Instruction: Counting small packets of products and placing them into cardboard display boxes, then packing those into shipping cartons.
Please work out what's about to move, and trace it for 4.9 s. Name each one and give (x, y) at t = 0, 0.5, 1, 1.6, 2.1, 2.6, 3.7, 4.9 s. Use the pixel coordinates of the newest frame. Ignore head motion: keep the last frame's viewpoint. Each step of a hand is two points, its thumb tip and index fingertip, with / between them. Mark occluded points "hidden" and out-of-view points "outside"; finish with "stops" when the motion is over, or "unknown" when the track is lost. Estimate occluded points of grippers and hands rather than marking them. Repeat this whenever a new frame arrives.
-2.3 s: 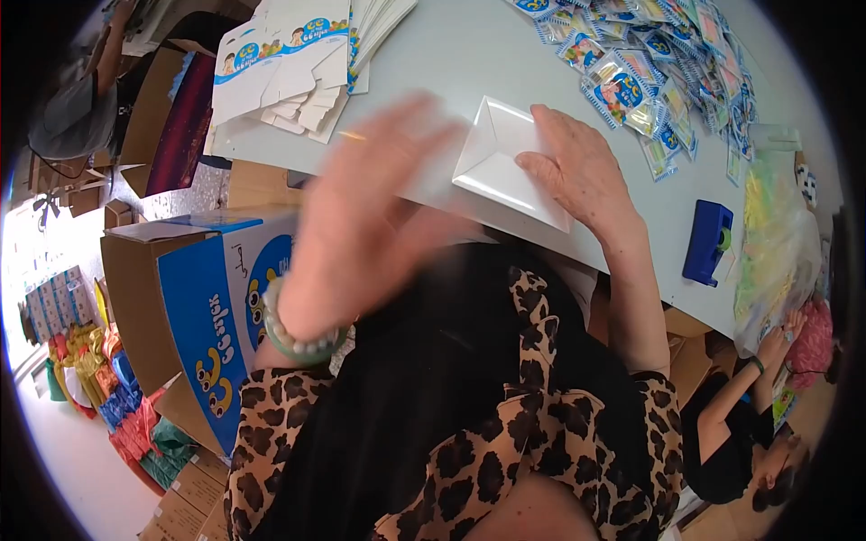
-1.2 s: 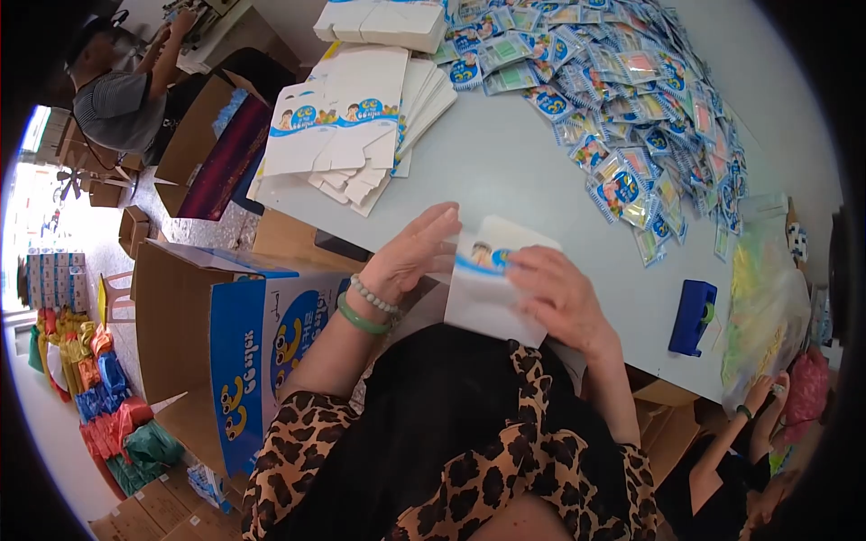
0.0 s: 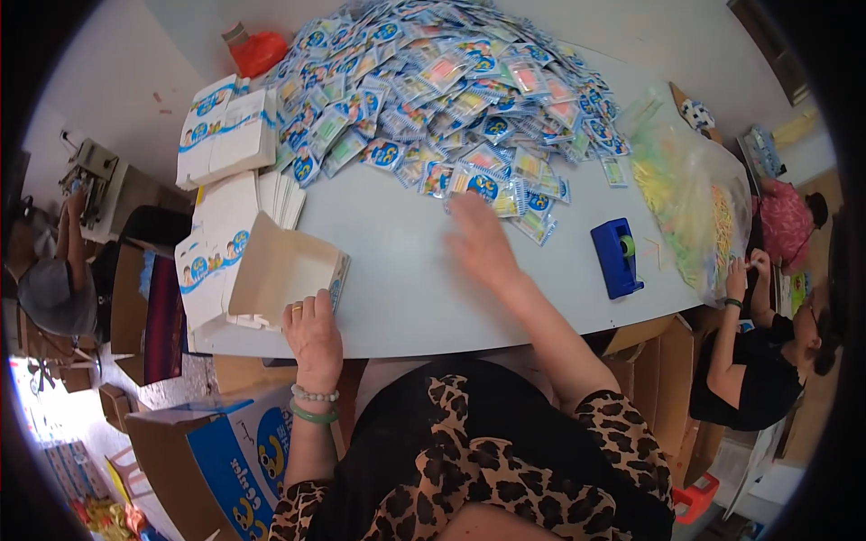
stack of blue and clear packets: hidden (395, 274) (402, 294) (436, 294) (400, 312) stops
clear packet of pink sticks: hidden (433, 245) (430, 251) (430, 251) (430, 251) (435, 278) hidden hidden
clear packet of yellow sticks: hidden (432, 288) (436, 307) (440, 306) (443, 306) hidden hidden hidden
clear packet of yellow sticks: hidden hidden hidden (489, 263) (489, 263) (489, 263) (489, 263) (488, 294)
left hand: (324, 310)/(324, 297) (417, 310)/(409, 282) (413, 311)/(398, 289) (426, 294)/(426, 282) (397, 303)/(394, 291) (398, 299)/(401, 291) stops
right hand: (448, 240)/(451, 205) (464, 300)/(457, 266) (483, 289)/(506, 252) (437, 289)/(433, 283) (459, 313)/(439, 303) (446, 262)/(434, 258) (457, 265)/(448, 257) (498, 311)/(503, 289)

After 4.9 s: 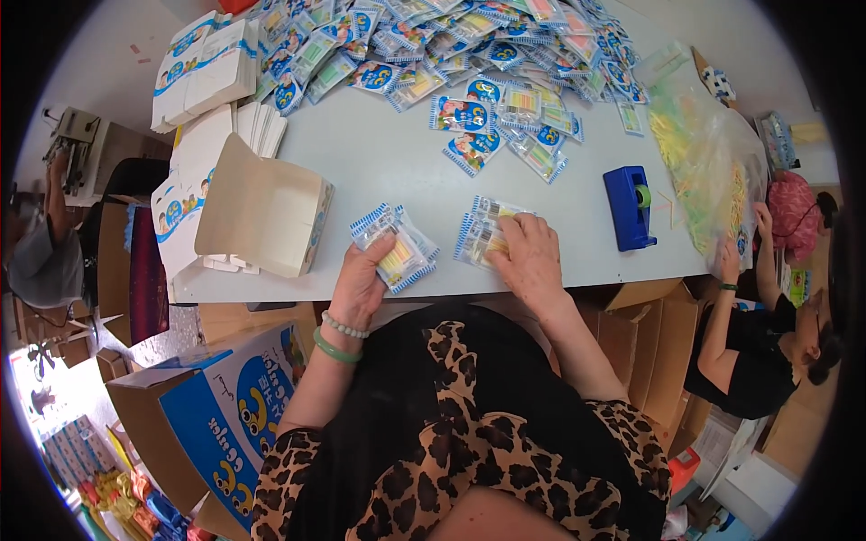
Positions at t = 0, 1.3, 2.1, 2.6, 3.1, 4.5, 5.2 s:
stack of blue and clear packets: (394, 248) (401, 242) hidden hidden (409, 217) (404, 245) (418, 230)
blue cartoon-printed packet: (459, 115) (459, 115) (459, 115) (459, 115) (459, 115) (472, 145) hidden
left hand: (389, 236)/(394, 222) (394, 227)/(417, 227) (373, 213)/(388, 218) (397, 198)/(413, 203) (380, 230)/(392, 199) (404, 233)/(405, 217) (386, 207)/(413, 201)
right hand: (497, 252)/(504, 229) (463, 197)/(474, 188) (426, 174)/(433, 160) (456, 195)/(465, 177) (418, 211)/(425, 192) (476, 156)/(496, 141) (419, 235)/(421, 215)

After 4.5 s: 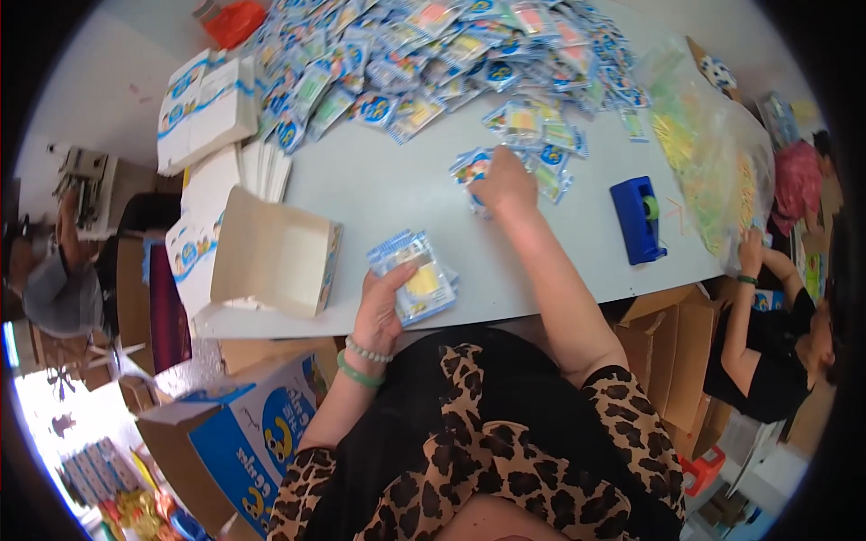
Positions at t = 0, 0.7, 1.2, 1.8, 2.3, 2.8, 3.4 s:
stack of blue and clear packets: (413, 277) (425, 262) (425, 243) (417, 230) (407, 252) (402, 268) (414, 264)
clear packet of yellow sticks: hidden hidden hidden hidden (516, 124) (475, 225) (481, 216)
left hand: (412, 266)/(412, 249) (392, 242)/(419, 233) (417, 237)/(422, 219) (437, 260)/(429, 231) (399, 246)/(404, 232) (396, 261)/(399, 245) (404, 262)/(406, 243)
right hand: (478, 181)/(497, 164) (427, 268)/(428, 247) (426, 260)/(448, 214) (430, 268)/(443, 230) (521, 138)/(529, 117) (508, 225)/(514, 190) (536, 182)/(538, 172)

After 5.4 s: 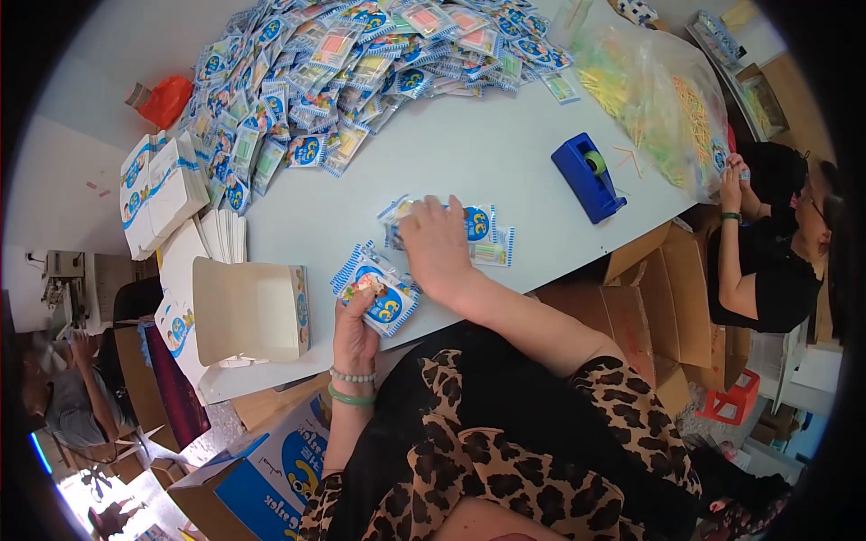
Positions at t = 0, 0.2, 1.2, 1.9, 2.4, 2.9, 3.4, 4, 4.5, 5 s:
left hand: (370, 290)/(367, 268) (371, 288)/(368, 267) (344, 269)/(357, 255) (362, 252)/(374, 242) (374, 241)/(381, 232) (387, 240)/(389, 233) (393, 245)/(390, 238) (402, 258)/(399, 247) (427, 274)/(429, 243) (494, 199)/(497, 183)
right hand: (418, 244)/(418, 221) (408, 256)/(411, 235) (462, 215)/(467, 193) (480, 219)/(491, 192) (440, 247)/(447, 215) (404, 285)/(397, 258) (390, 265)/(420, 202) (392, 272)/(415, 213) (407, 259)/(415, 238) (397, 257)/(411, 224)

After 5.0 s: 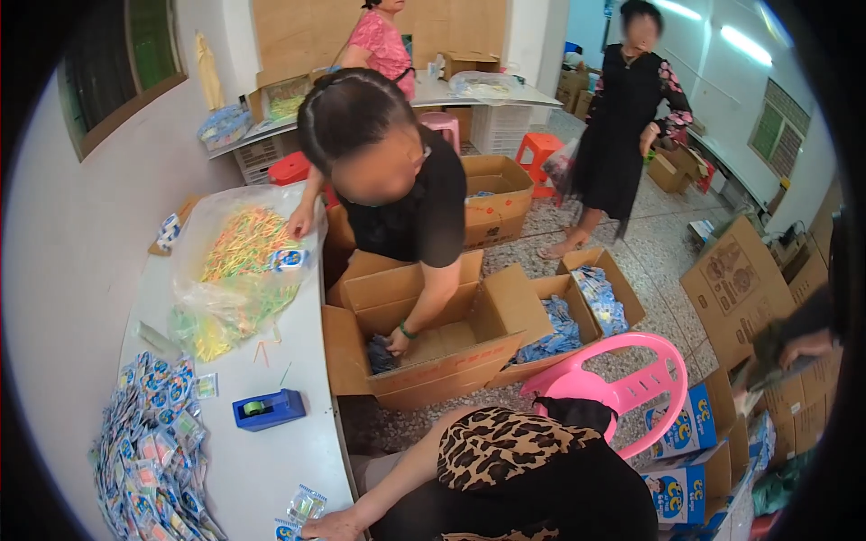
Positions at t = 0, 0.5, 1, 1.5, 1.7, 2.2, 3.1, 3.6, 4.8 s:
left hand: (277, 494)/(271, 477) (312, 423)/(315, 401) (313, 427)/(318, 401) outside/(313, 539) outside outside outside outside outside
right hand: outside/(305, 536) (313, 529)/(309, 519) (312, 505)/(317, 502) (349, 522)/(345, 523) (353, 514)/(347, 514) (305, 517)/(289, 516) outside outside (315, 472)/(309, 470)

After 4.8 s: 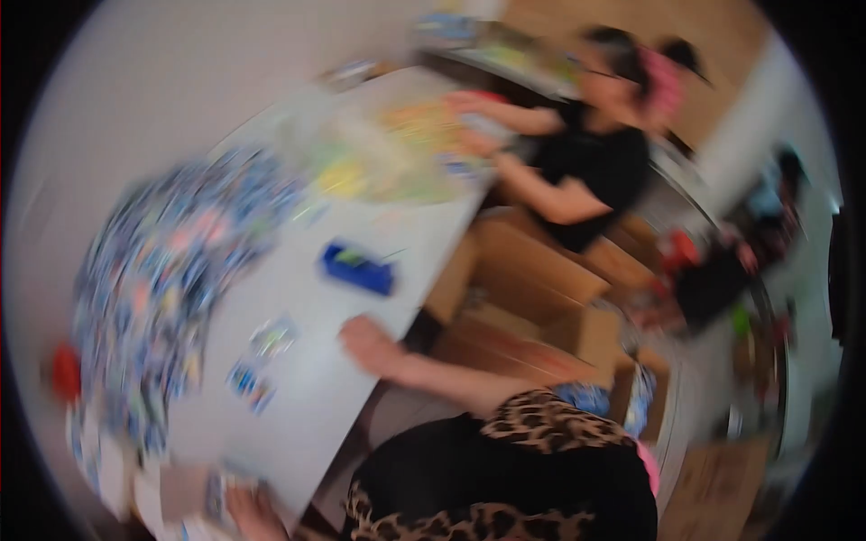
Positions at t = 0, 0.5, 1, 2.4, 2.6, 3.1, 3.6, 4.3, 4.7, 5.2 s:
left hand: (263, 488)/(244, 476) (254, 467)/(243, 465) (241, 458)/(227, 453) (277, 443)/(275, 457) (276, 443)/(274, 454) (278, 446)/(270, 445) (276, 448)/(268, 445) (265, 458)/(258, 451) (267, 453)/(262, 449) (266, 459)/(265, 459)

